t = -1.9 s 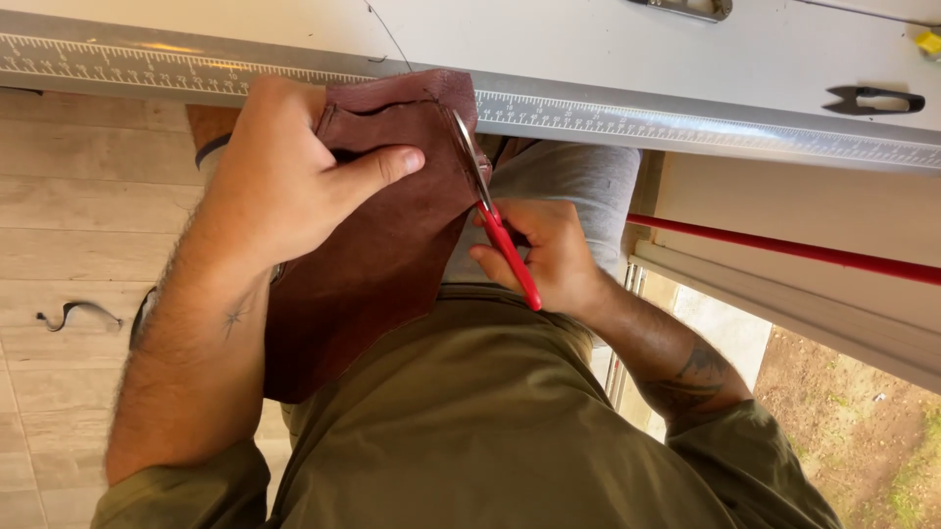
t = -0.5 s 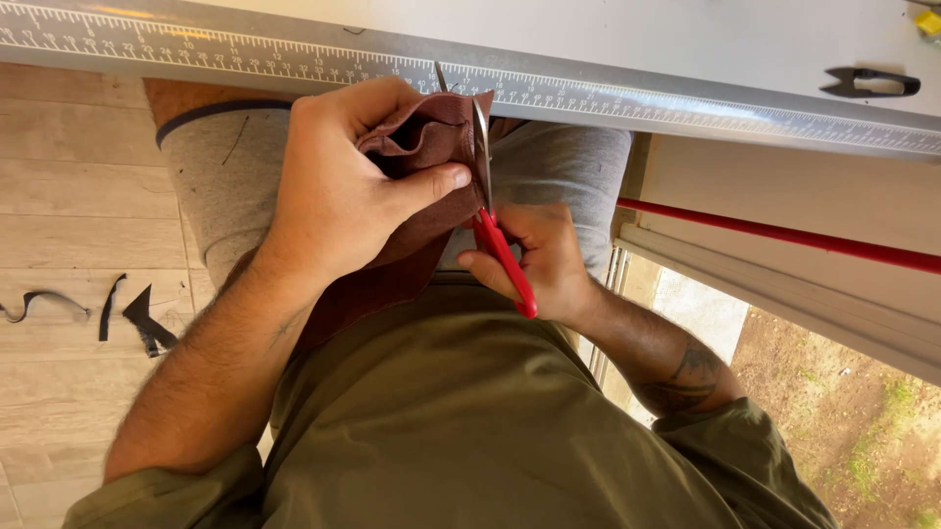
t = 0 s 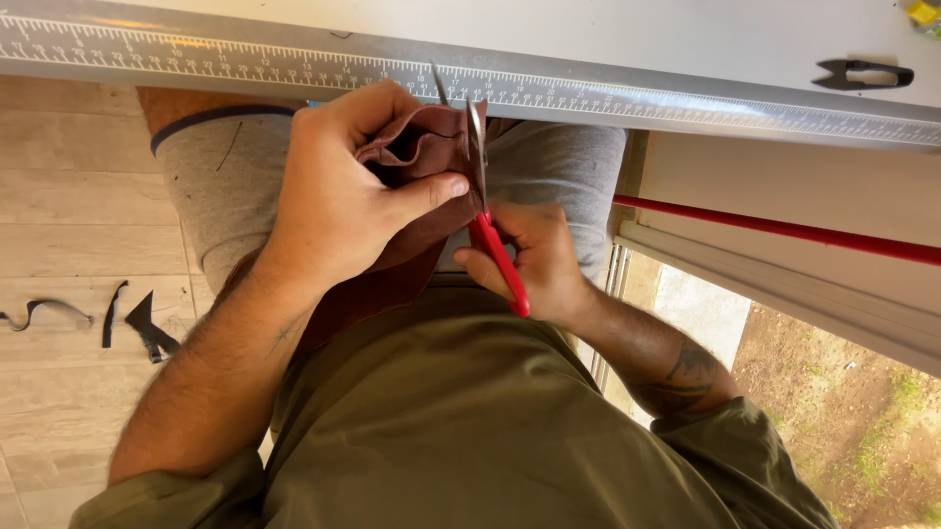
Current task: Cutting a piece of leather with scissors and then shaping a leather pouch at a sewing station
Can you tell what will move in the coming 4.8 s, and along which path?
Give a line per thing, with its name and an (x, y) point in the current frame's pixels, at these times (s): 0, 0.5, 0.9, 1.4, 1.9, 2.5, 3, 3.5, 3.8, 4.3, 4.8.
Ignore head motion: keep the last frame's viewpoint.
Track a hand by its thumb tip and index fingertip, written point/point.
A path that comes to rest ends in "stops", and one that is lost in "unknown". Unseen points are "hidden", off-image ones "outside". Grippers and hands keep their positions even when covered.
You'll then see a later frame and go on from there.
brown leather pouch with black lining: (404, 228) (403, 236) (401, 238) (401, 243) (386, 245) (377, 244) (378, 248) (364, 252) (370, 254) (368, 259) (378, 261)
red-handled scissors: (484, 220) (489, 219) (492, 215) (497, 214) (518, 211) (544, 191) (540, 185) (540, 183) (526, 175) stops
left hand: (465, 183)/(430, 150) (474, 197)/(441, 158) (472, 179)/(461, 145) (465, 151)/(453, 159) (448, 147)/(404, 185) (458, 154)/(447, 179) (473, 165)/(474, 190) (447, 145)/(334, 170) (449, 147)/(465, 144) (438, 153)/(348, 191) (465, 161)/(436, 197)
right hand: (453, 253)/(489, 255) (454, 254)/(469, 233) (460, 261)/(485, 242) (458, 241)/(498, 249) (499, 273)/(529, 258) (534, 243)/(547, 209) (532, 251)/(541, 208) (541, 225)/(538, 196) (520, 233)/(520, 194) (511, 239)/(515, 186) (519, 241)/(518, 182)

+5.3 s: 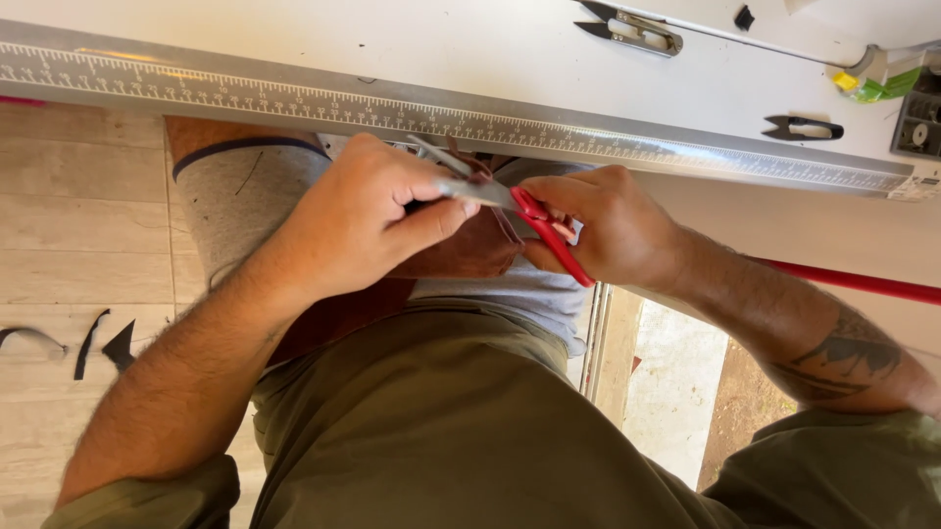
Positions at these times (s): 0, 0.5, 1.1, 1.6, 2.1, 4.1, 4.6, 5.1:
brown leather pouch with black lining: (404, 272) (415, 272) (382, 274) (180, 15) outside hidden outside (228, 31)
red-handled scissors: (522, 204) (522, 203) (652, 172) (680, 181) (630, 146) (774, 52) (796, 64) (796, 64)
left hand: (480, 208)/(495, 212) (478, 214)/(469, 228) (438, 201)/(355, 236) unknown
right hand: (514, 250)/(512, 208) (515, 253)/(514, 201) (601, 241)/(624, 163) (660, 257)/(680, 156) (617, 212)/(624, 146) (773, 102)/(774, 98) (404, 22)/(390, 3) outside

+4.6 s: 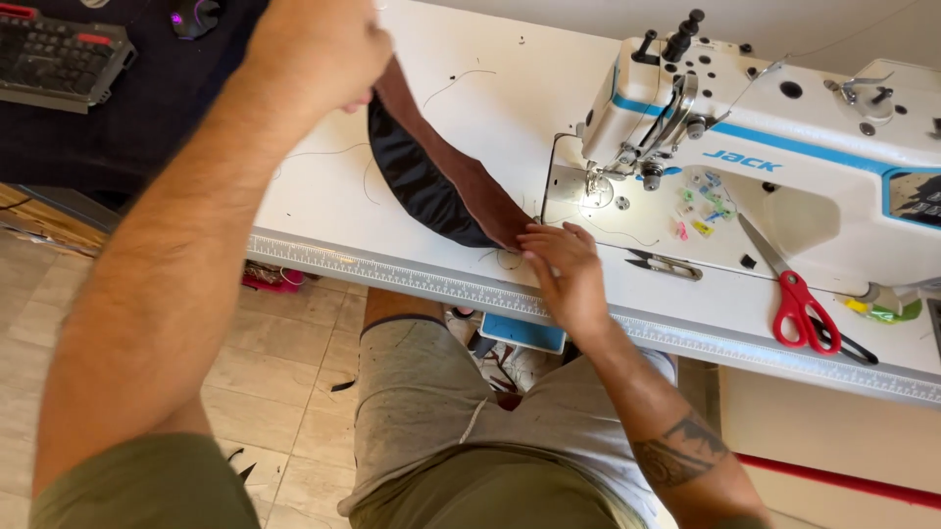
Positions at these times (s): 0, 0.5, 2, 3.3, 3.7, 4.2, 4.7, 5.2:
brown leather pouch with black lining: (434, 173) (448, 254) (458, 275) (459, 269) (455, 263) (449, 290) (452, 235) (457, 299)
left hand: (355, 45)/(351, 87) (315, 202)/(326, 191) (470, 219)/(469, 214) (448, 202)/(447, 206) (427, 190)/(449, 168) (417, 248)/(424, 235) (408, 254)/(415, 237) (443, 277)/(454, 246)
right hand: (527, 254)/(522, 246) (589, 201)/(584, 219) (467, 258)/(471, 232) (463, 258)/(464, 231) (468, 255)/(453, 213) (432, 286)/(443, 281) (437, 329)/(428, 311) (487, 326)/(484, 332)

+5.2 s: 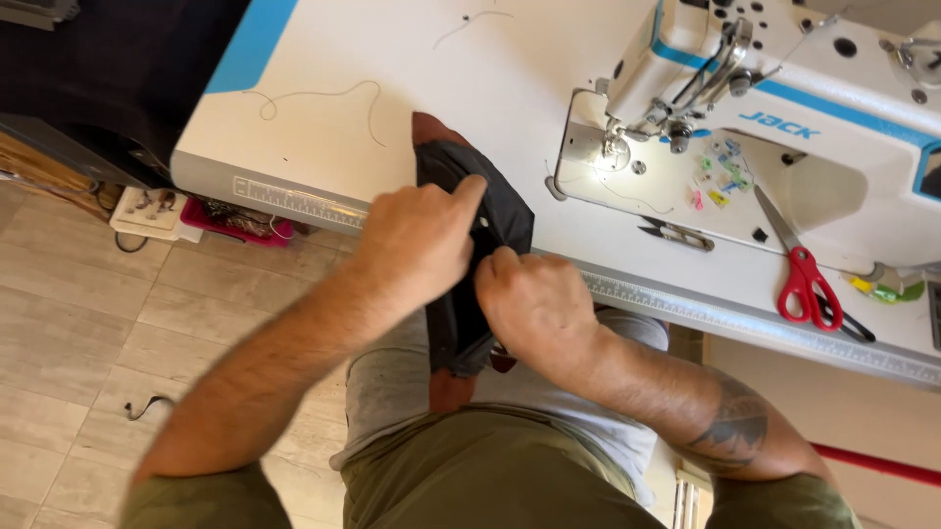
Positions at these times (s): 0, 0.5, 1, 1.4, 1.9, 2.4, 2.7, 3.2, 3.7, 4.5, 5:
brown leather pouch with black lining: (470, 257) (503, 177) (457, 233) (421, 222) (416, 254) (458, 285) (457, 260) (485, 266) (477, 263) (448, 238) (453, 251)
left hand: (457, 234)/(470, 201) (527, 248)/(556, 218) (519, 311)/(556, 284) (506, 306)/(519, 287) (476, 373)/(321, 362) (442, 324)/(460, 261) (363, 288)/(414, 230) (430, 282)/(464, 233) (480, 327)/(473, 266) (399, 297)/(390, 231) (413, 272)/(409, 223)
right hand: (500, 287)/(497, 293) (535, 328)/(527, 277) (528, 294)/(545, 250) (519, 287)/(514, 280) (512, 295)/(500, 291) (489, 322)/(468, 301) (492, 313)/(474, 295) (518, 285)/(507, 275) (449, 266)/(436, 253) (420, 275)/(402, 259) (464, 339)/(503, 257)

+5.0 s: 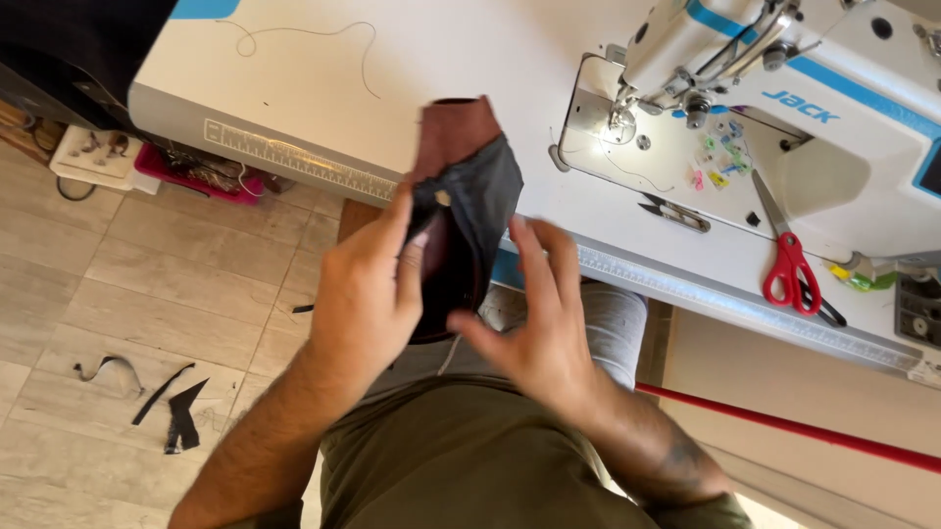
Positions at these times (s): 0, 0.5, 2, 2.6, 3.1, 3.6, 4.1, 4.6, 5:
brown leather pouch with black lining: (459, 220) (484, 277) (471, 359) (465, 363) (469, 365) (453, 358) (438, 341) (489, 285) (503, 256)
left hand: (413, 240)/(412, 186) (463, 262)/(443, 181) (481, 313)/(492, 294) (476, 292)/(457, 292) (498, 303)/(488, 276) (407, 303)/(420, 282) (481, 311)/(480, 294) (465, 255)/(432, 184) (463, 253)/(480, 210)
right hand: (464, 314)/(513, 229) (539, 215)/(529, 186) (498, 350)/(505, 349) (511, 370)/(487, 299) (524, 389)/(498, 274) (493, 395)/(475, 279) (509, 396)/(484, 290) (531, 307)/(526, 279) (496, 283)/(563, 208)

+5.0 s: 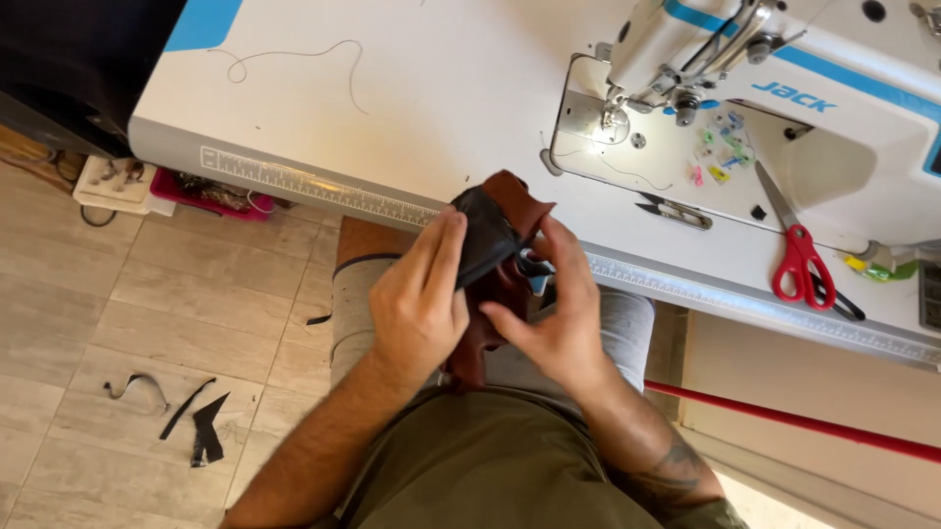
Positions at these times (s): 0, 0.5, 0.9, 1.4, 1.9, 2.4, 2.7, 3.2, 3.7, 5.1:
brown leather pouch with black lining: (493, 264) (479, 348) (469, 379) (520, 355) (532, 384) (503, 383) (483, 375) (485, 348) (478, 340) (518, 349)
left hand: (451, 264)/(466, 220) (494, 334)/(472, 326) (501, 346)/(492, 323) (492, 327)/(505, 286) (491, 328)/(519, 308) (472, 343)/(488, 326) (490, 329)/(487, 328) (461, 401)/(456, 294) (434, 329)/(438, 303) (465, 350)/(468, 334)
right hand: (489, 291)/(551, 213) (504, 325)/(504, 313) (509, 415)/(523, 399) (582, 406)/(579, 389) (609, 432)/(608, 419) (611, 432)/(570, 412) (507, 436)/(500, 420) (542, 341)/(486, 320) (529, 311)/(502, 284) (579, 356)/(527, 322)

